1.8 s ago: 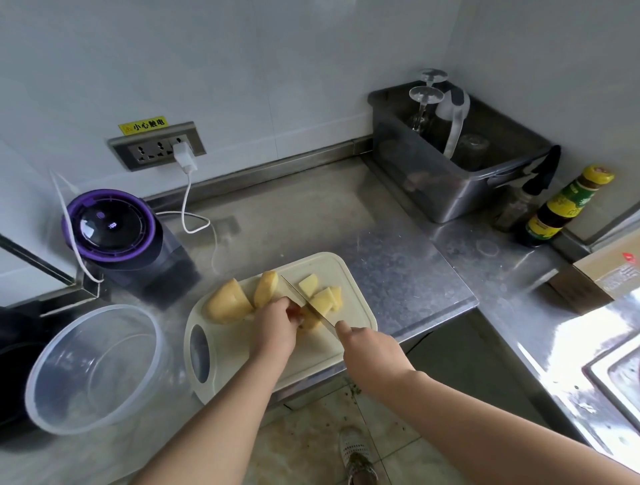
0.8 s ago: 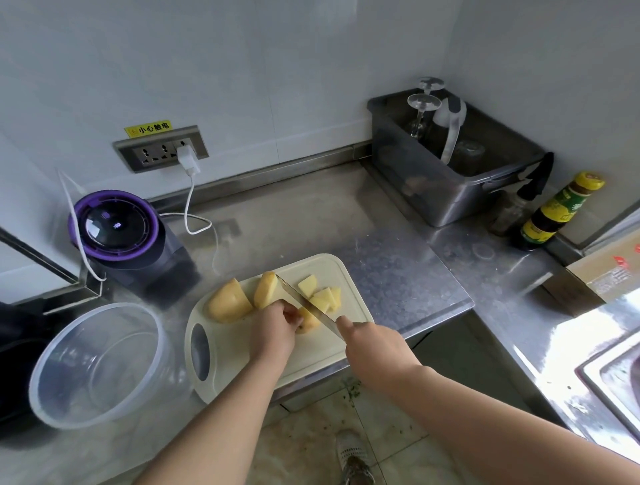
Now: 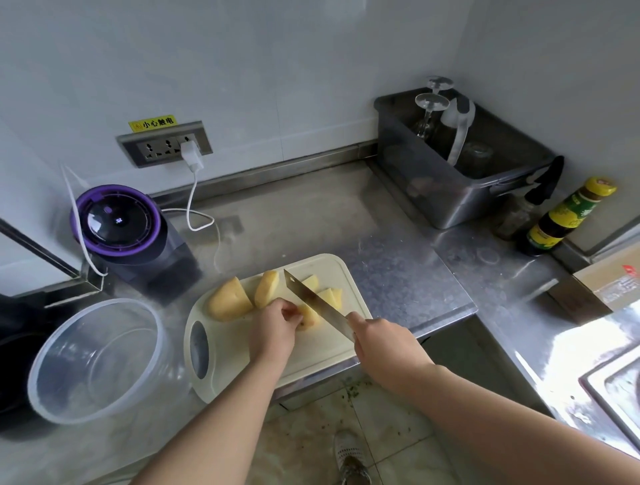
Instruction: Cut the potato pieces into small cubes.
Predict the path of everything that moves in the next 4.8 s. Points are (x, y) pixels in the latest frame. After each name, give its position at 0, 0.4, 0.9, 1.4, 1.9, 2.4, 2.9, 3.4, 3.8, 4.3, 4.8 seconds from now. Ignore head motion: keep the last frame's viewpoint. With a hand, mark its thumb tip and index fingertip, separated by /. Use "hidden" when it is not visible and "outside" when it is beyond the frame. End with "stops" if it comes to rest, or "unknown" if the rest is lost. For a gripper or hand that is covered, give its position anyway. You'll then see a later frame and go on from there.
steel kitchen knife: (326, 310) (324, 313) (325, 316) (325, 310) (323, 317) (327, 309) (320, 315) (319, 317) (323, 325) (319, 317) (315, 317)
right hand: (368, 332)/(352, 323) (371, 335)/(351, 322) (374, 338)/(356, 334) (373, 332)/(354, 322) (375, 340)/(351, 328) (364, 328)/(354, 326) (366, 337)/(351, 330) (376, 345)/(352, 335) (378, 351)/(355, 340) (368, 336)/(350, 328) (374, 343)/(349, 329)

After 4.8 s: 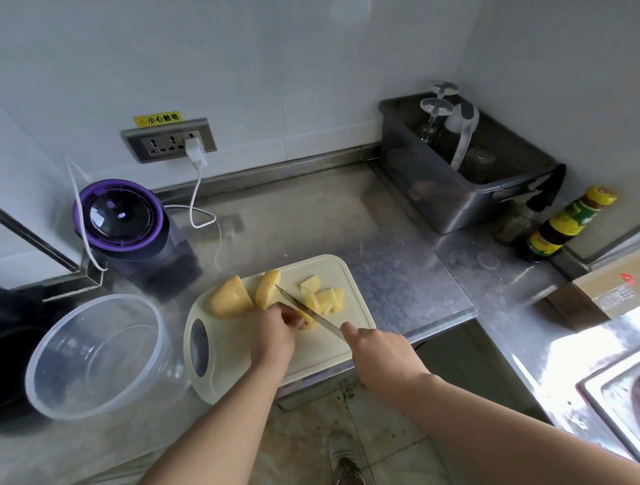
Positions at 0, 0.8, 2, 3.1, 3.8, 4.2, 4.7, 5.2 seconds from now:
steel kitchen knife: (317, 317) (321, 320) (321, 322) (329, 319) (332, 305) (338, 302) (342, 298) (344, 279)
left hand: (299, 317)/(302, 317) (300, 317)/(300, 316) (299, 318)/(297, 319) (299, 318)/(298, 318) (290, 282)/(308, 287) (307, 292)/(320, 295) (303, 281)/(329, 286) (293, 313)/(304, 301)
right hand: (376, 345)/(350, 331) (367, 342)/(351, 333) (368, 342)/(352, 334) (366, 339)/(358, 339) (376, 311)/(346, 295) (401, 326)/(374, 311) (407, 322)/(377, 307) (387, 295)/(370, 286)

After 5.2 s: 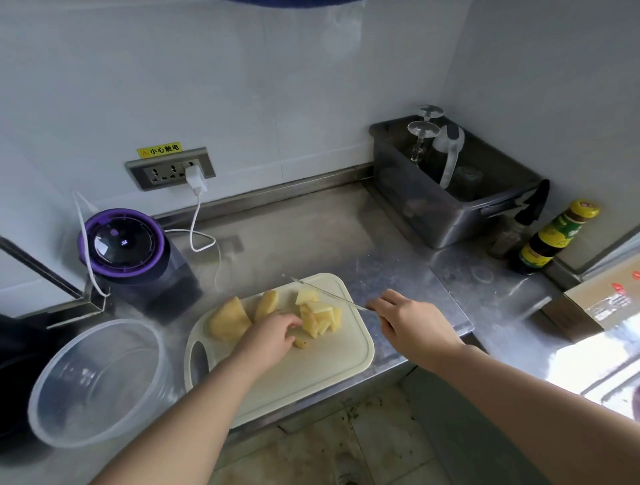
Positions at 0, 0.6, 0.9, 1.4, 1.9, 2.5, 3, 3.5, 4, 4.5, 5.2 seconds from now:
steel kitchen knife: (340, 298) (322, 341) (312, 353) (308, 352) (308, 353) (306, 353) (314, 355) (345, 345) (342, 295) (310, 325) (327, 311)
small potato chunk: (299, 343) (288, 366) (295, 359) (296, 358) (297, 359) (293, 361) (283, 363) (238, 366) stops
pile of potato slices: (319, 317) (319, 317) (319, 317) (319, 317) (319, 317) (319, 317) (319, 317) (319, 317) (319, 317) (304, 346) (307, 357)
thin potato slice: hidden hidden hidden hidden hidden hidden hidden (306, 298) (306, 298) (285, 328) (281, 321)
left hand: (292, 332)/(302, 320) (290, 357)/(288, 361) (295, 357)/(296, 357) (293, 356)/(297, 358) (293, 357)/(295, 359) (291, 361)/(295, 357) (266, 359)/(268, 362) (287, 328)/(294, 325) (294, 336)/(288, 341) (287, 372)/(278, 375) (281, 317)/(276, 318)
right hand: (382, 312)/(365, 304) (360, 359)/(355, 364) (356, 374)/(344, 368) (354, 374)/(334, 357) (353, 373)/(334, 358) (346, 378)/(333, 370) (376, 372)/(337, 347) (413, 383)/(377, 356) (369, 303)/(362, 303) (348, 333)/(328, 323) (365, 324)/(345, 316)

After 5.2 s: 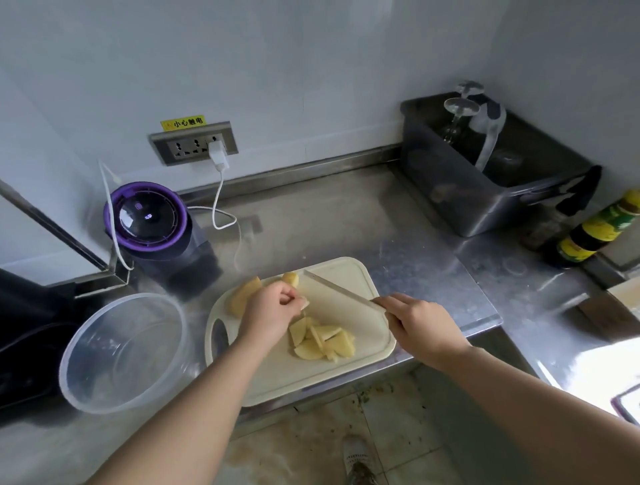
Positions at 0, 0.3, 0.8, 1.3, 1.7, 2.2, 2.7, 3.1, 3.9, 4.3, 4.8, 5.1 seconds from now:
steel kitchen knife: (351, 295) (378, 274) (361, 289) (356, 290) (352, 289) (367, 272) (358, 304) (365, 307) (364, 305) (364, 304) (362, 302) (352, 301)
small potato chunk: (258, 344) (258, 344) (258, 344) (258, 344) (258, 344) (260, 347) (261, 350) (286, 331) (296, 320) (298, 319) (284, 333) (266, 339)
thin potato slice: (302, 303) (337, 288) (334, 297) (338, 295) (334, 296) (318, 284) hidden hidden hidden hidden hidden hidden
left hand: (303, 299)/(298, 300) (336, 285)/(334, 285) (333, 295)/(329, 291) (336, 288)/(333, 289) (333, 288)/(332, 288) (313, 274)/(322, 271) (266, 357)/(266, 334) (288, 333)/(293, 317) (292, 323)/(292, 311) (303, 325)/(297, 300) (286, 335)/(288, 327) (265, 325)/(260, 322)
right hand: (390, 310)/(369, 301) (411, 294)/(396, 289) (396, 307)/(382, 298) (396, 310)/(379, 300) (393, 311)/(377, 305) (400, 289)/(390, 284) (389, 317)/(382, 312) (396, 325)/(398, 327) (393, 324)/(394, 325) (394, 322)/(392, 323) (392, 320)/(391, 321) (383, 318)/(382, 319)

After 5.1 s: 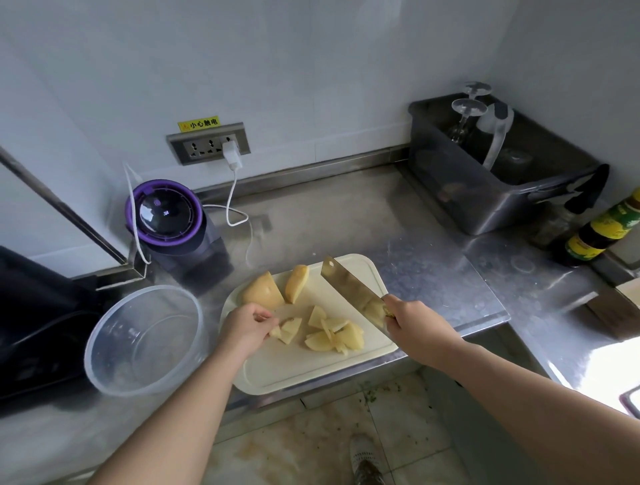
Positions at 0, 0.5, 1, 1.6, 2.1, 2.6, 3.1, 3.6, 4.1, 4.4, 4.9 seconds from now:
steel kitchen knife: (361, 295) (369, 295) (366, 296) (364, 297) (374, 305) (353, 316) (357, 319) (318, 332) (371, 306) (369, 306) (364, 302)
small potato chunk: (277, 331) (291, 326) (291, 325) (290, 332) (294, 334) (277, 343) (357, 370) (306, 371) (340, 315) (341, 310) (338, 306)
pile of potato slices: (333, 333) (333, 333) (333, 333) (333, 333) (333, 333) (333, 333) (330, 333) (290, 337) (286, 324) stops
left hand: (276, 318)/(271, 315) (289, 313)/(296, 303) (302, 330)/(290, 310) (296, 333)/(289, 314) (297, 335)/(289, 316) (281, 341)/(271, 338) (356, 357)/(368, 364) (306, 359)/(317, 360) (338, 313)/(337, 297) (341, 306)/(333, 298) (333, 308)/(329, 300)
right hand: (392, 311)/(390, 312) (399, 313)/(400, 317) (395, 312)/(395, 315) (394, 314)/(394, 317) (403, 320)/(402, 321) (380, 353)/(370, 344) (384, 347)/(380, 348) (345, 359)/(338, 354) (403, 328)/(400, 336) (400, 326)/(401, 334) (390, 321)/(387, 327)

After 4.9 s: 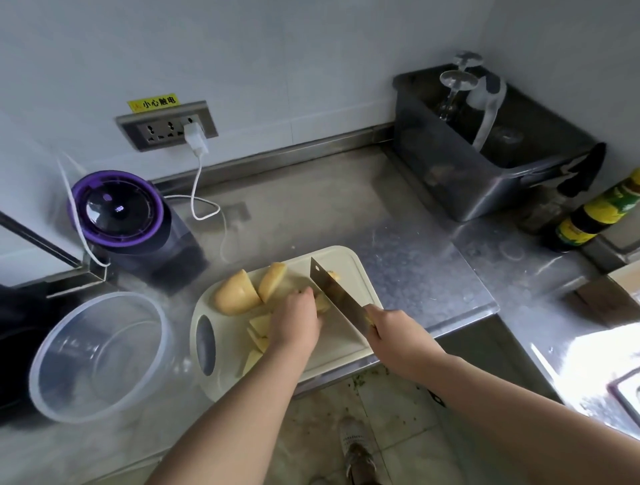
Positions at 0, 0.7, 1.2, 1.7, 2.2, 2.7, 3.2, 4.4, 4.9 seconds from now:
steel kitchen knife: (346, 302) (340, 306) (340, 304) (337, 301) (334, 300) (329, 298) (323, 296) (323, 299) (320, 301)
right hand: (374, 322)/(372, 328) (371, 330)/(366, 333) (369, 326)/(363, 327) (368, 325)/(359, 323) (368, 329)/(359, 326) (370, 328)/(353, 315) (374, 336)/(348, 317) (370, 338)/(347, 317) (360, 338)/(339, 308)

